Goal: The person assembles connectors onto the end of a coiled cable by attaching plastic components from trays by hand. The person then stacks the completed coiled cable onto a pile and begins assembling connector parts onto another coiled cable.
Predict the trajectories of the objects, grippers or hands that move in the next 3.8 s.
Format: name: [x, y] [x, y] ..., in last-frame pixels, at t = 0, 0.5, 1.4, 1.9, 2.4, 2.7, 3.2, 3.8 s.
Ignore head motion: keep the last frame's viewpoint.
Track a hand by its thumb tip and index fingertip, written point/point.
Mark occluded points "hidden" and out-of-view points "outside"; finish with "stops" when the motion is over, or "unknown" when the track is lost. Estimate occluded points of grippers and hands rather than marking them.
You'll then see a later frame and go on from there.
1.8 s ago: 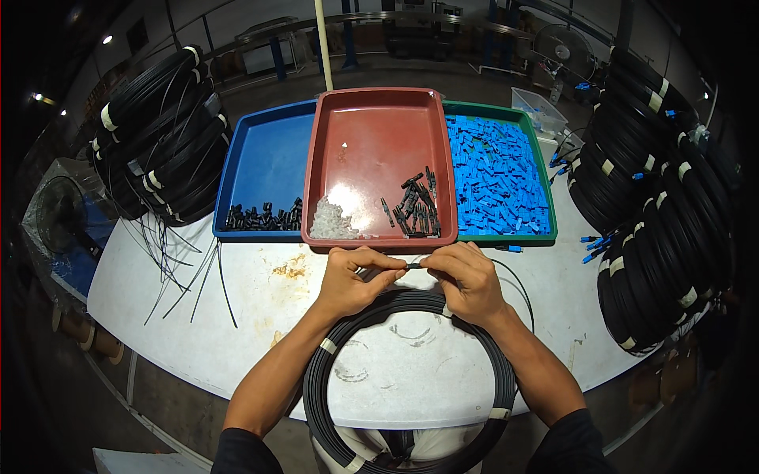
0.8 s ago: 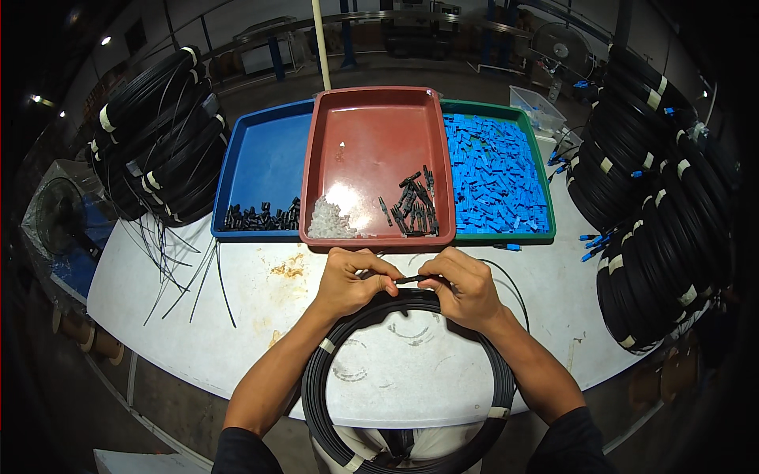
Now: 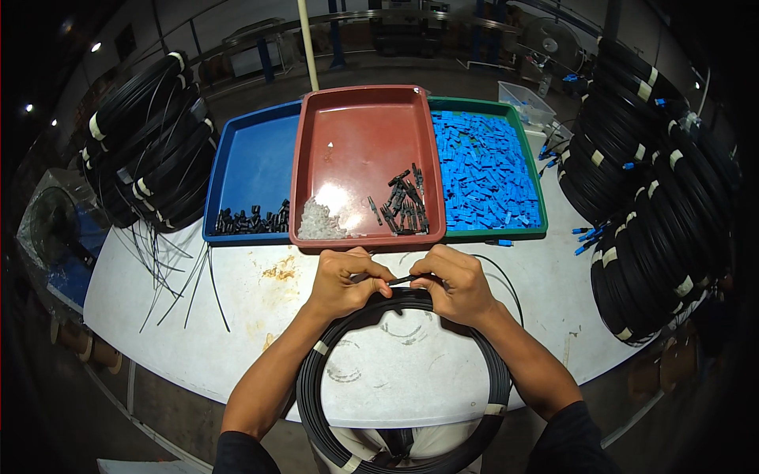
black cable end with connector body: [403, 280] [402, 261] [403, 271] [423, 239] [488, 216] [486, 216] [478, 216] [474, 218]
left hand: [389, 281]/[392, 275] [379, 269]/[380, 253] [384, 269]/[388, 265] [379, 266]/[379, 245] [432, 211]/[436, 203] [449, 192]/[452, 181] [436, 156]/[435, 148] [465, 165]/[475, 158]
right hand: [415, 281]/[419, 273] [416, 266]/[418, 259] [417, 275]/[421, 269] [435, 250]/[439, 241] [492, 223]/[499, 217] [489, 222]/[496, 215] [486, 223]/[492, 217] [481, 226]/[487, 218]

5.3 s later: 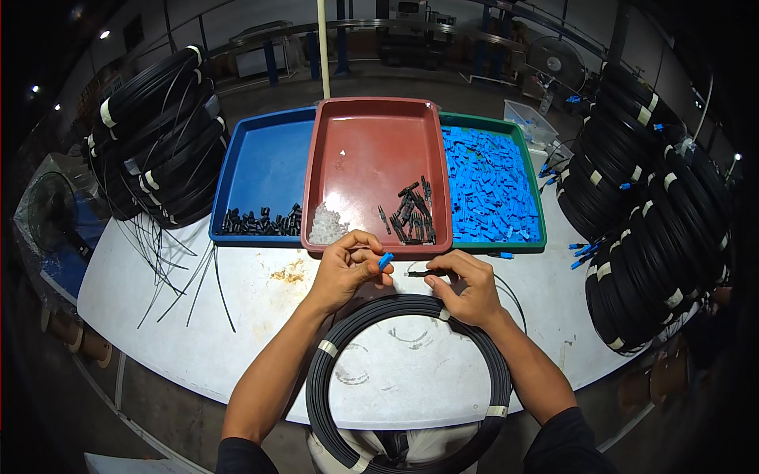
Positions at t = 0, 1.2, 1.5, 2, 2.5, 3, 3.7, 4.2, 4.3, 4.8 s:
black cable end with connector body: [420, 274] [410, 282] [410, 285] [411, 282] [421, 258] [419, 263] [415, 274] [416, 280] [419, 277] [413, 279]
blue connector housing: [385, 261] hidden hidden hidden [381, 258] [383, 267] [386, 278] [396, 281] [400, 281] [391, 284]
left hand: [375, 262]/[378, 248] [400, 280]/[403, 274] [400, 285]/[403, 277] [397, 281]/[399, 274] [387, 264]/[382, 249] [391, 272]/[388, 261] [395, 284]/[391, 274] [399, 286]/[397, 276] [400, 286]/[398, 276] [394, 288]/[392, 278]
right hand: [429, 279]/[431, 269] [417, 297]/[413, 280] [416, 299]/[414, 283] [414, 298]/[413, 279] [438, 265]/[441, 260] [439, 269]/[443, 266] [431, 275]/[435, 271] [430, 280]/[432, 275] [431, 279]/[433, 274] [425, 280]/[428, 275]

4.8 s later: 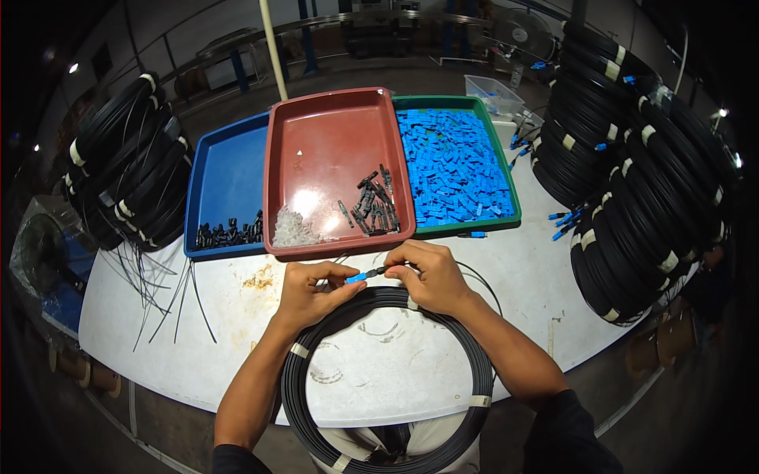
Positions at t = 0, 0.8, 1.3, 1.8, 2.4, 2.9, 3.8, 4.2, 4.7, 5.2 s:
black cable end with connector body: [376, 271] [430, 209] [462, 199] [451, 201] [450, 200] [451, 201] [389, 235] [379, 249] stops
blue connector housing: [356, 278] [354, 238] hidden hidden hidden hidden hidden hidden hidden hidden
blue connector housing: hidden hidden hidden hidden hidden hidden [333, 232] [349, 245] [348, 257] [350, 256]
left hand: [359, 283]/[356, 272] [358, 241]/[353, 233] [428, 151]/[437, 133] [439, 163]/[449, 157] [448, 166]/[460, 162] [459, 169]/[461, 159] [337, 237]/[330, 226] [348, 250]/[341, 241] [352, 266]/[343, 253] [351, 264]/[344, 253]
right hand: [388, 271]/[391, 265] [441, 216]/[444, 212] [470, 207]/[474, 207] [463, 211]/[466, 212] [462, 211]/[466, 210] [462, 212]/[465, 211] [412, 242]/[412, 232] [398, 254]/[399, 245] [398, 256]/[398, 247] [397, 259]/[397, 252]

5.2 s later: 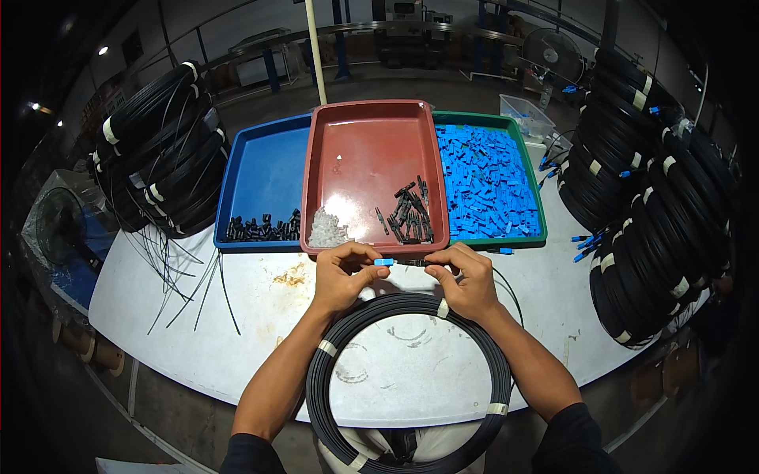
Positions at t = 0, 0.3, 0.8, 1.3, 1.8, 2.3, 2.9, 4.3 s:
black cable end with connector body: [413, 262] [412, 267] [414, 276] [411, 277] [413, 283] [414, 285] [416, 289] [416, 279]
blue connector housing: [384, 262] [387, 267] [397, 279] [395, 279] [395, 284] [398, 289] [400, 292] hidden
left hand: [385, 269]/[378, 258] [389, 275]/[382, 264] [398, 284]/[394, 274] [398, 285]/[394, 275] [400, 291]/[397, 281] [402, 295]/[398, 284] [403, 299]/[397, 294] [406, 286]/[408, 277]
right hand: [431, 269]/[431, 261] [430, 272]/[433, 266] [423, 279]/[427, 272] [421, 285]/[425, 275] [423, 285]/[424, 279] [422, 287]/[425, 280] [422, 291]/[423, 284] [421, 285]/[419, 274]

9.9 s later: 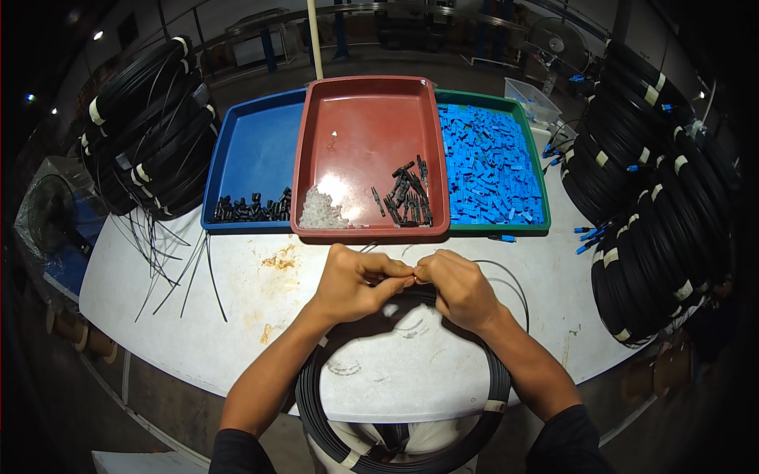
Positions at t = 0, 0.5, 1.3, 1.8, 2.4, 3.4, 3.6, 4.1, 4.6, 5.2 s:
black cable end with connector body: [415, 275] [413, 275] [414, 276] [416, 275] [412, 275] [414, 274] [413, 275] [411, 270] [414, 271] [414, 258]
left hand: [402, 281]/[407, 272] [402, 283]/[405, 278] [405, 280]/[408, 269] [404, 284]/[407, 275] [401, 284]/[408, 275] [398, 286]/[407, 276] [407, 282]/[408, 273] [401, 277]/[402, 269] [404, 280]/[406, 269] [400, 270]/[383, 206]
right hand: [427, 273]/[424, 273] [424, 275]/[422, 275] [427, 274]/[423, 273] [429, 274]/[425, 274] [432, 278]/[422, 273] [428, 275]/[421, 273] [425, 278]/[425, 279] [429, 272]/[420, 264] [422, 276]/[425, 267] [429, 260]/[433, 253]

